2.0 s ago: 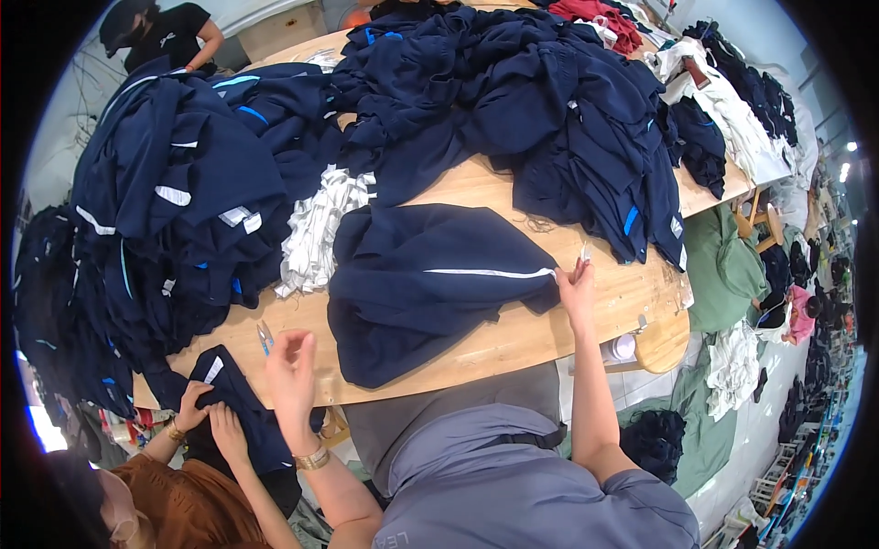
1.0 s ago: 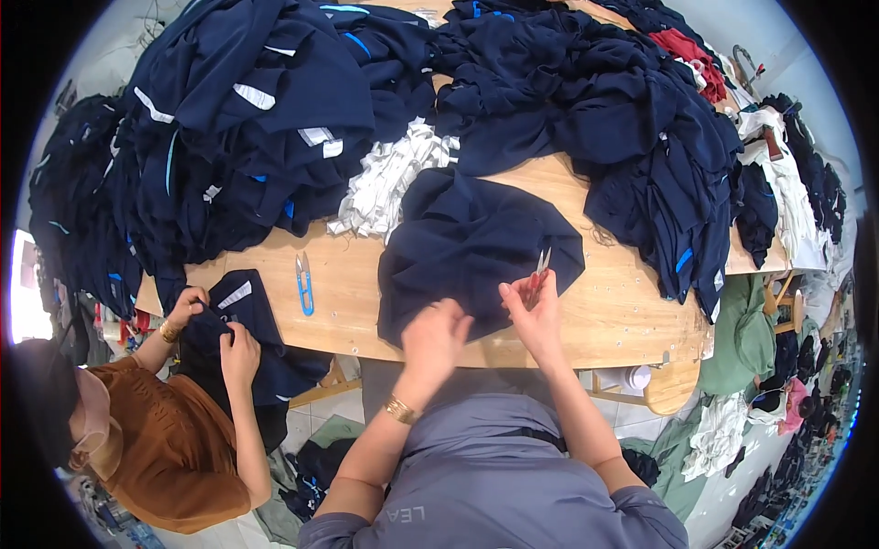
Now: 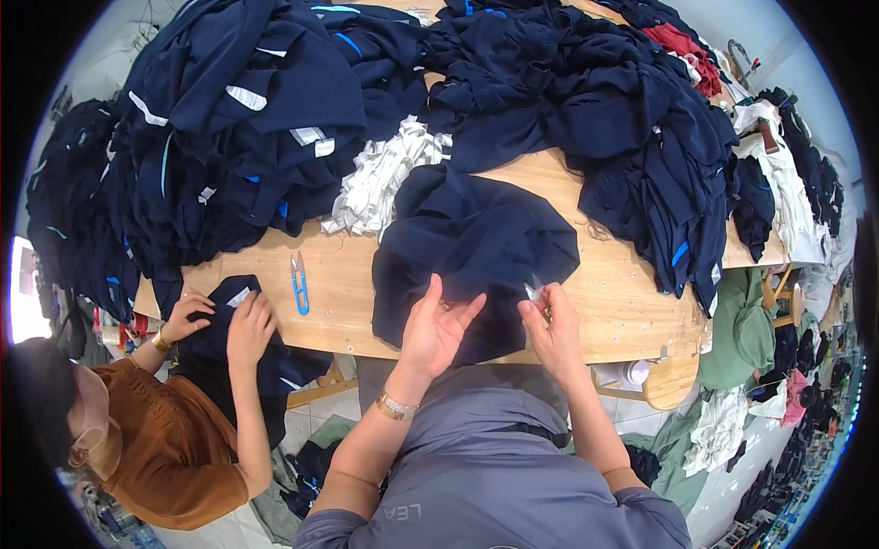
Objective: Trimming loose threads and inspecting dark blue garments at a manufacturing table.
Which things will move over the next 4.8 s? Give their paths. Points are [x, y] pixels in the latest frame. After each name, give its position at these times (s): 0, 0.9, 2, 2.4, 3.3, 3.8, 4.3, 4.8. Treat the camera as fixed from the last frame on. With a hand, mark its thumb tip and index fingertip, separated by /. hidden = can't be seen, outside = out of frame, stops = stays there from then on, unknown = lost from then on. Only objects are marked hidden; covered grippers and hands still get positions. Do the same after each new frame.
navy blue garment: [470, 261] [471, 253] [474, 251] [474, 250] [471, 253] [471, 252] [470, 247] [447, 259]
red thread snips: [537, 301] [496, 296] [489, 306] [488, 305] [488, 306] [503, 294] [508, 321] [499, 297]
left hand: [429, 279]/[461, 276] [435, 285]/[473, 283] [436, 291]/[470, 286] [436, 293]/[468, 291] [443, 300]/[472, 304] [438, 301]/[463, 307] [433, 284]/[465, 296] [469, 288]/[492, 296]
right hand: [514, 306]/[539, 306] [485, 305]/[503, 303] [480, 314]/[502, 313] [478, 314]/[503, 312] [477, 316]/[502, 316] [485, 305]/[499, 295] [479, 320]/[481, 306] [503, 302]/[496, 281]

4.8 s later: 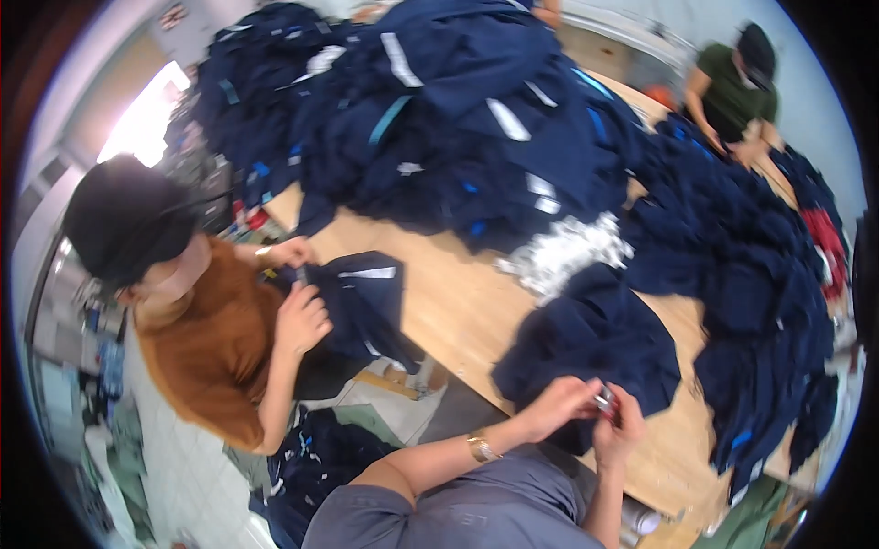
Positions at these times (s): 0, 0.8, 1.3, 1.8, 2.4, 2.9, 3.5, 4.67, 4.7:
navy blue garment: [588, 350] [577, 347] [577, 346] [576, 343] [608, 355] [611, 361] [617, 359] stops
red thread snips: [606, 401] [625, 397] [622, 402] [618, 412] [651, 398] [641, 400] [645, 391] [620, 403] [621, 403]
left hand: [593, 382]/[603, 398] [601, 403]/[617, 365] [603, 407]/[606, 387] [601, 388]/[597, 379] [590, 368]/[589, 364] [590, 368]/[588, 369] [597, 374]/[594, 374] [603, 377]/[604, 371] [603, 376]/[604, 370]
right hand: [605, 406]/[612, 387] [614, 393]/[616, 395] [611, 394]/[614, 393] [606, 399]/[619, 396] [629, 383]/[620, 389] [626, 384]/[616, 395] [616, 385]/[615, 393] [605, 406]/[622, 404] [606, 406]/[623, 404]

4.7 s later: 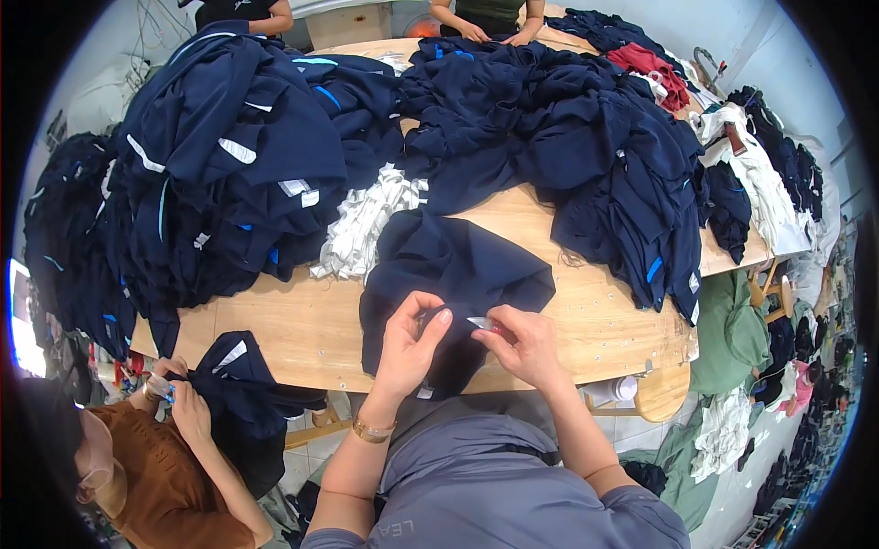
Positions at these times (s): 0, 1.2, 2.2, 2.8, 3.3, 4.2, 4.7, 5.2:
left hand: [446, 314]/[445, 309] [449, 314]/[449, 309] [452, 314]/[454, 302] [456, 315]/[458, 298] [454, 309]/[457, 295] [454, 311]/[455, 294] [456, 308]/[455, 286] [458, 307]/[456, 281]

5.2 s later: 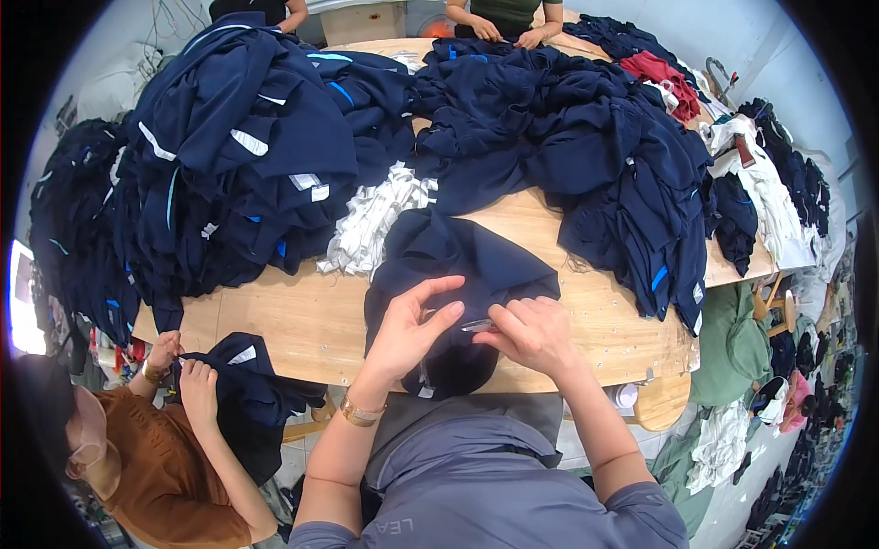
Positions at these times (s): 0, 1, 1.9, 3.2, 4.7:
navy blue garment: [460, 277] [459, 275] [455, 286] [454, 288] [449, 297]
red thread snips: [485, 327] [485, 328] [510, 309] [485, 319] [502, 250]
left hand: [463, 306]/[463, 281] [462, 307]/[464, 281] [461, 308]/[462, 276] [437, 298]/[437, 279] [482, 407]/[493, 374]
right hand: [477, 337]/[499, 320] [477, 337]/[498, 320] [486, 314]/[480, 305] [477, 326]/[491, 326] [479, 261]/[506, 261]

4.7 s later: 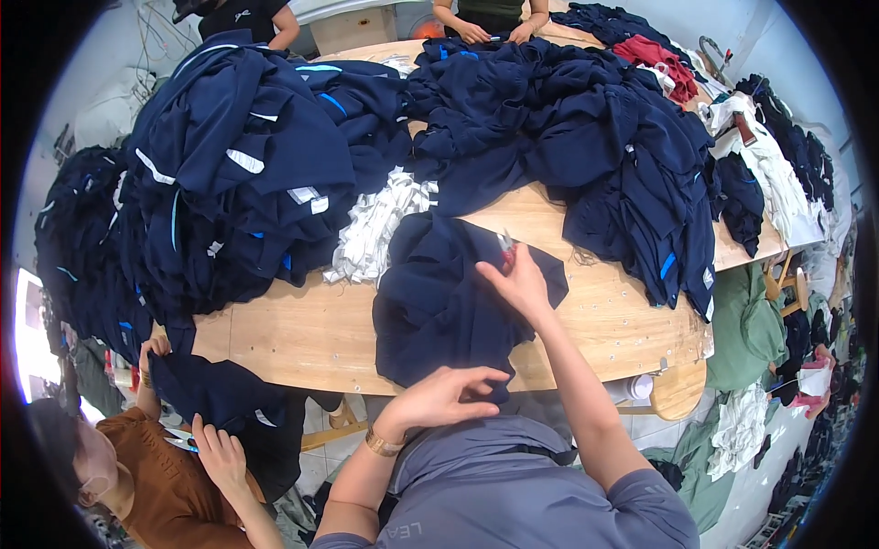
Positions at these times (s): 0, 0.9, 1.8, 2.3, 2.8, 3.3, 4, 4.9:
navy blue garment: [456, 302] [458, 297] [447, 308] [436, 309] [453, 308] stops
red thread snips: [507, 251] [558, 275] [553, 318] [565, 291] [499, 328] [478, 339] [455, 357] [462, 352]
left hand: [494, 410]/[504, 377] [523, 366]/[494, 356] [356, 354]/[351, 358] [353, 330]/[356, 322] [420, 355]/[432, 351] [421, 357]/[424, 363] [431, 361]/[439, 363] [435, 362]/[444, 364]
right hand: [484, 263]/[512, 261] [543, 285]/[563, 280] [526, 321]/[545, 315] [541, 285]/[553, 296] [470, 340]/[493, 342] [465, 347]/[480, 355] [446, 368]/[469, 366] [452, 362]/[476, 360]

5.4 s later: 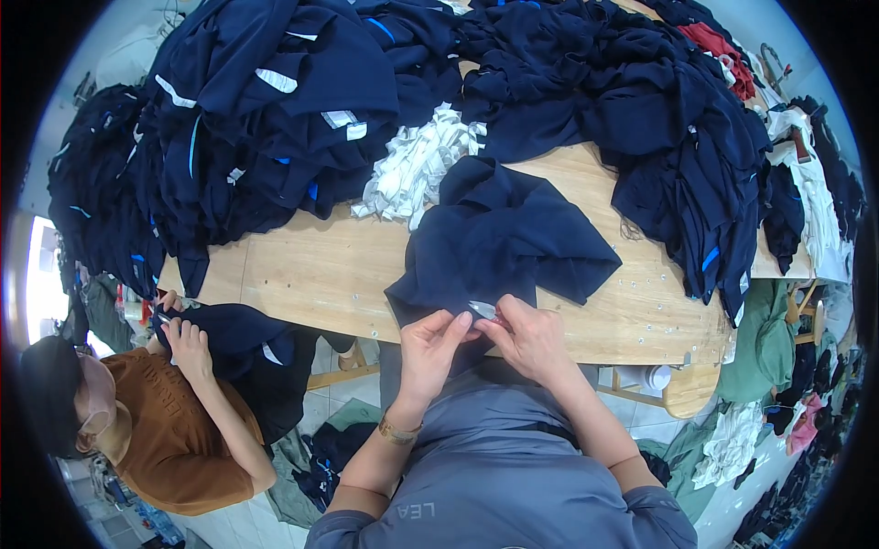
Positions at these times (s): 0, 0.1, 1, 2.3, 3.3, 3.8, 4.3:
navy blue garment: [494, 253] [494, 253] [489, 261] [433, 273] [468, 264] [469, 257] [465, 256]
red thread snips: [488, 312] [487, 312] [642, 273] [654, 216] [588, 250] [543, 263] [561, 220]
left hand: [466, 316]/[477, 316] [468, 318]/[479, 318] [352, 309]/[341, 300] [544, 286]/[526, 239] [441, 279]/[426, 280] [465, 286]/[457, 262] [465, 264]/[464, 255]
right hand: [479, 324]/[505, 322] [480, 324]/[506, 321] [617, 268]/[629, 275] [608, 232]/[623, 223] [554, 260]/[577, 260] [509, 274]/[533, 264] [516, 246]/[545, 239]

